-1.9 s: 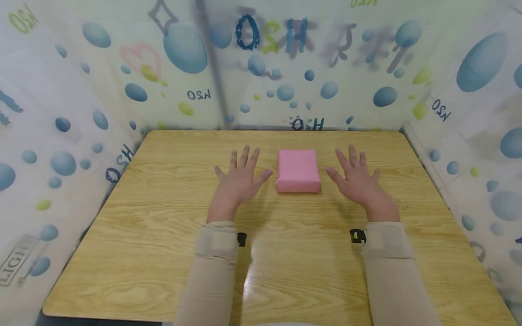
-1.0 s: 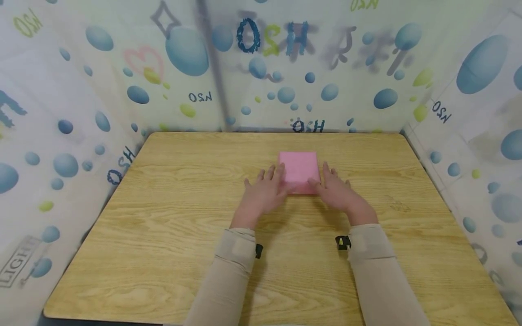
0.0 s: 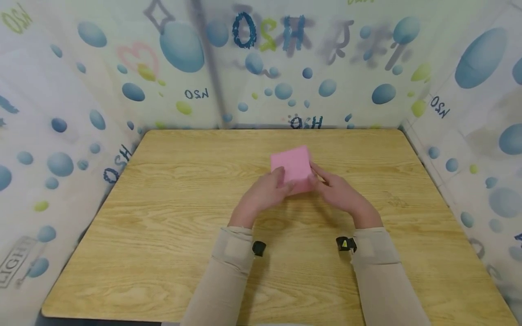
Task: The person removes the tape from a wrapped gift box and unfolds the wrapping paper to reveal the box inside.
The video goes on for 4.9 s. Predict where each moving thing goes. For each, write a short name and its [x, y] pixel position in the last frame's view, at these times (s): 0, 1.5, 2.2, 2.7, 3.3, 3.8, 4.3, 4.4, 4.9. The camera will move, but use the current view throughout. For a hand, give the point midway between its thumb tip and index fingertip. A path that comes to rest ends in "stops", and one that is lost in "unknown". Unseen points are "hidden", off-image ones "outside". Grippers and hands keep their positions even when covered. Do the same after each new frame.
pink wrapped gift box: [293, 170] [296, 189] [298, 190] [293, 191] stops
left hand: [284, 174] [285, 176] [284, 171] [281, 172] [276, 188] [282, 185] stops
right hand: [304, 168] [306, 173] [299, 176] [295, 181] [294, 187] stops

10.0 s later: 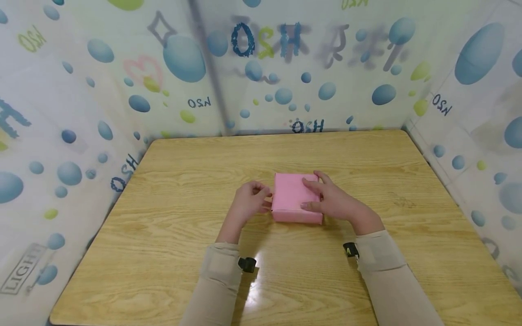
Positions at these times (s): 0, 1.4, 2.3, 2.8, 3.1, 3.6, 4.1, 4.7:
left hand: [264, 190] [242, 193] [265, 198] [275, 205] [275, 204] [272, 200] [267, 187] [276, 191]

